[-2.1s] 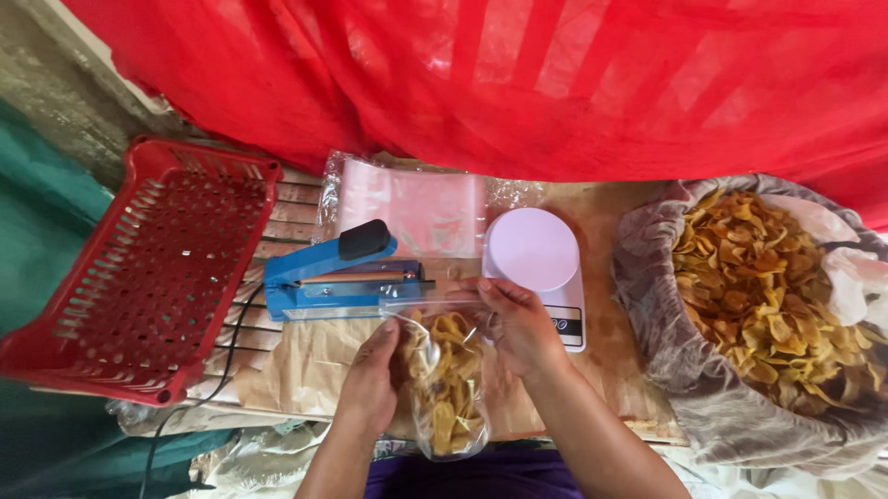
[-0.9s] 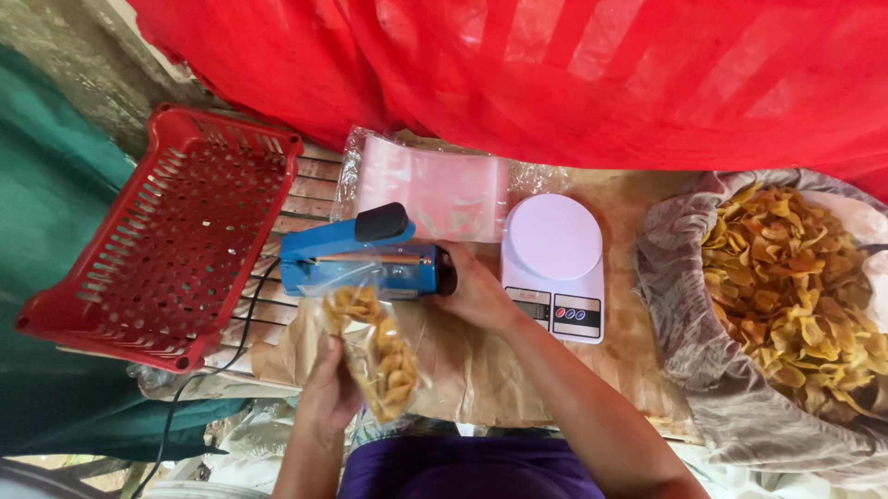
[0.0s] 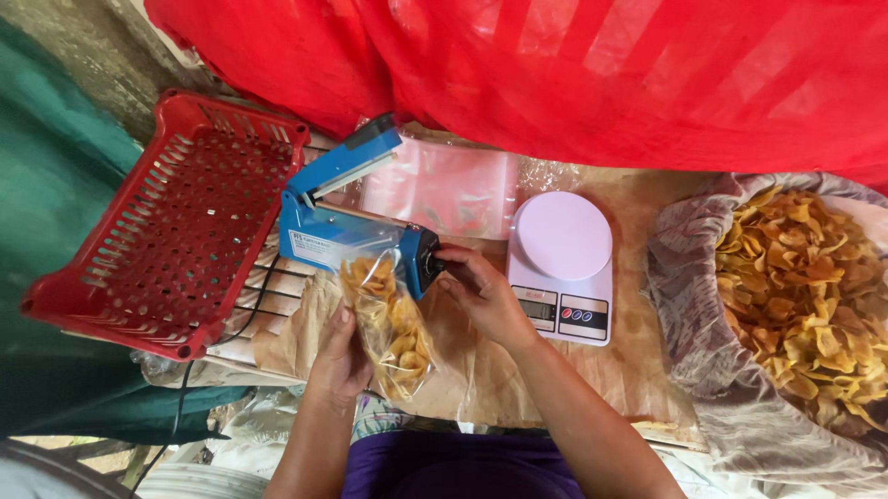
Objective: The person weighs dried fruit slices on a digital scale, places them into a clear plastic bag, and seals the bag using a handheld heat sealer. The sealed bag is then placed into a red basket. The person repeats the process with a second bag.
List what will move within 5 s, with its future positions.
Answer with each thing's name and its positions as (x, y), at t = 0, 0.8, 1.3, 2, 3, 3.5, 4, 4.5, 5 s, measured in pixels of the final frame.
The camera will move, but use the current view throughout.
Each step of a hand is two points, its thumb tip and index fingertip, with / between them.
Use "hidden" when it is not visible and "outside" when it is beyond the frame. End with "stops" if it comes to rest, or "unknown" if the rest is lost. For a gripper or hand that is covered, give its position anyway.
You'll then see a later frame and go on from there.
clear bag of dried fruit slices: (386, 322) (366, 330) (368, 330) (394, 343) (392, 333) stops
blue heat sealer: (358, 233) (341, 238) (337, 238) (370, 255) (357, 260) stops
left hand: (348, 311)/(369, 282) (319, 322)/(361, 298) (321, 322)/(363, 297) (378, 336)/(379, 307) (382, 312)/(382, 297) stops
right hand: (441, 286)/(438, 256) (425, 283)/(419, 260) (418, 285)/(418, 251) (441, 306)/(440, 231) (427, 260)/(401, 224) (431, 266)/(410, 229) (437, 266)/(409, 235) stops

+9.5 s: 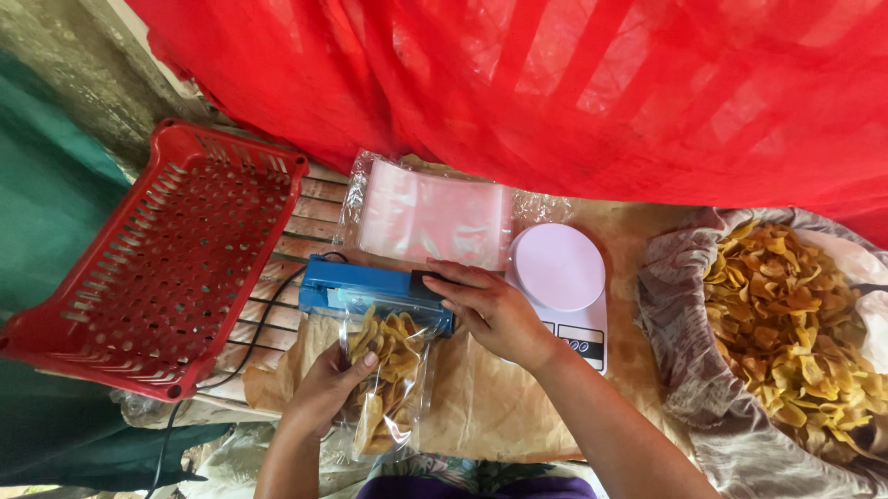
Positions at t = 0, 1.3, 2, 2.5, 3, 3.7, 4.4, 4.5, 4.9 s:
clear bag of dried fruit slices: (383, 374) (396, 371) (461, 404) (448, 395) (442, 376) (447, 382) stops
left hand: (373, 353)/(374, 339) (389, 363)/(383, 334) (448, 419)/(452, 364) (419, 389)/(437, 361) (417, 379)/(428, 342) (424, 383)/(437, 350) stops
right hand: (448, 305)/(424, 279) (414, 272)/(393, 244) (511, 353)/(506, 352) (507, 341)/(502, 342) (449, 286)/(426, 249) (444, 297)/(422, 273) stops

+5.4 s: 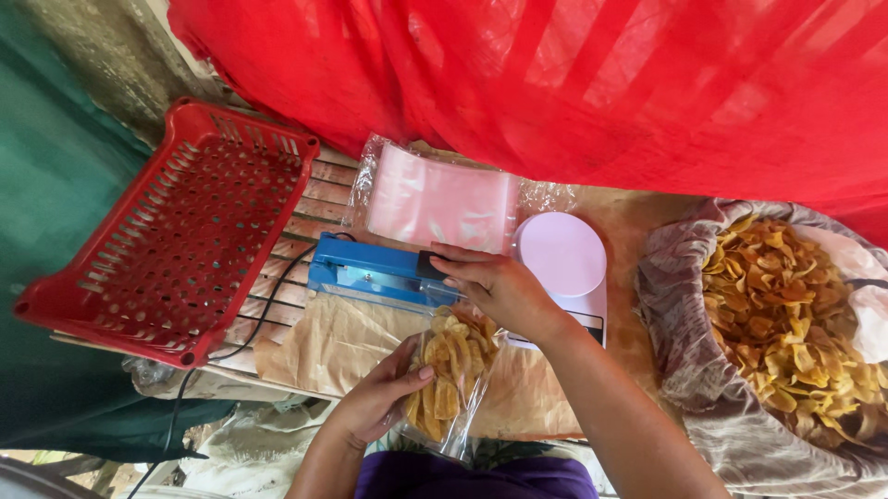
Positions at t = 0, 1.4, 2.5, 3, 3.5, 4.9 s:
clear bag of dried fruit slices: (452, 369) (451, 371) (474, 403) (481, 407) (275, 297) (259, 130)
left hand: (429, 369)/(439, 335) (426, 370)/(438, 337) (458, 413)/(467, 354) (471, 433)/(475, 358) (306, 341)/(276, 273) (228, 187)/(172, 160)
right hand: (453, 283)/(433, 259) (449, 284)/(430, 259) (450, 269)/(438, 225) (487, 320)/(487, 319) (633, 294)/(619, 293) (505, 266)/(504, 243)

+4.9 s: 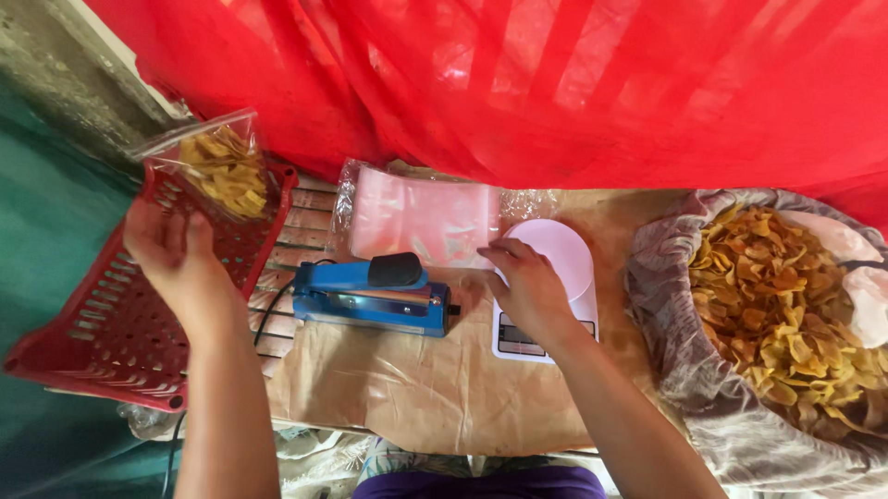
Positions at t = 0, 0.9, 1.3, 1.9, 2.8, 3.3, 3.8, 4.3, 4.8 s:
empty clear plastic bag: hidden hidden (462, 226) (522, 189) (578, 303) (497, 286) (514, 252) (515, 265) (502, 263)
left hand: (200, 227)/(143, 207) (483, 374)/(490, 352) (485, 342)/(491, 324) (556, 269)/(536, 230) (576, 324)/(585, 312) (580, 311)/(567, 314) (571, 291)/(567, 290) (582, 269)/(576, 280) (564, 257)/(559, 253)
right hand: (486, 277)/(485, 254) (447, 222)/(454, 160) (473, 186)/(475, 172) (570, 193)/(567, 176) (572, 348)/(591, 306) (571, 326)/(560, 304) (580, 303)/(578, 284) (593, 279)/(593, 266) (577, 253)/(575, 247)

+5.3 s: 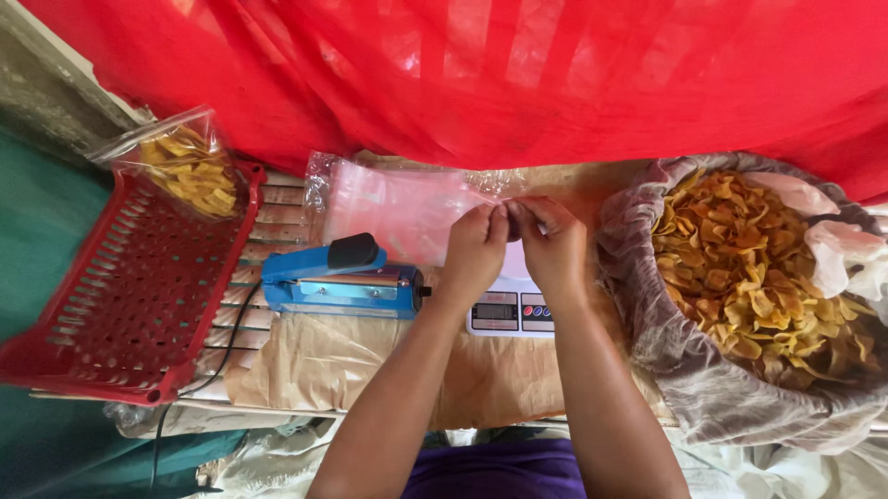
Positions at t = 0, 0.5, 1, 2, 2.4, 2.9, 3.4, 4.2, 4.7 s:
empty clear plastic bag: (458, 215) (483, 191) (532, 203) (540, 262) (513, 243) (503, 235) (499, 234) stops
left hand: (503, 208)/(508, 219) (500, 200)/(496, 216) (556, 234)/(536, 238) (533, 267)/(537, 250) (522, 281)/(502, 251) (513, 271)/(492, 251) (515, 272)/(501, 267) (503, 264)/(497, 267) (500, 264)/(492, 269)
right hand: (515, 208)/(513, 202) (543, 194)/(547, 190) (546, 225)/(557, 206) (525, 255)/(536, 230) (528, 276)/(507, 256) (514, 281)/(499, 251) (520, 274)/(506, 249) (514, 267)/(505, 255) (512, 266)/(504, 260)

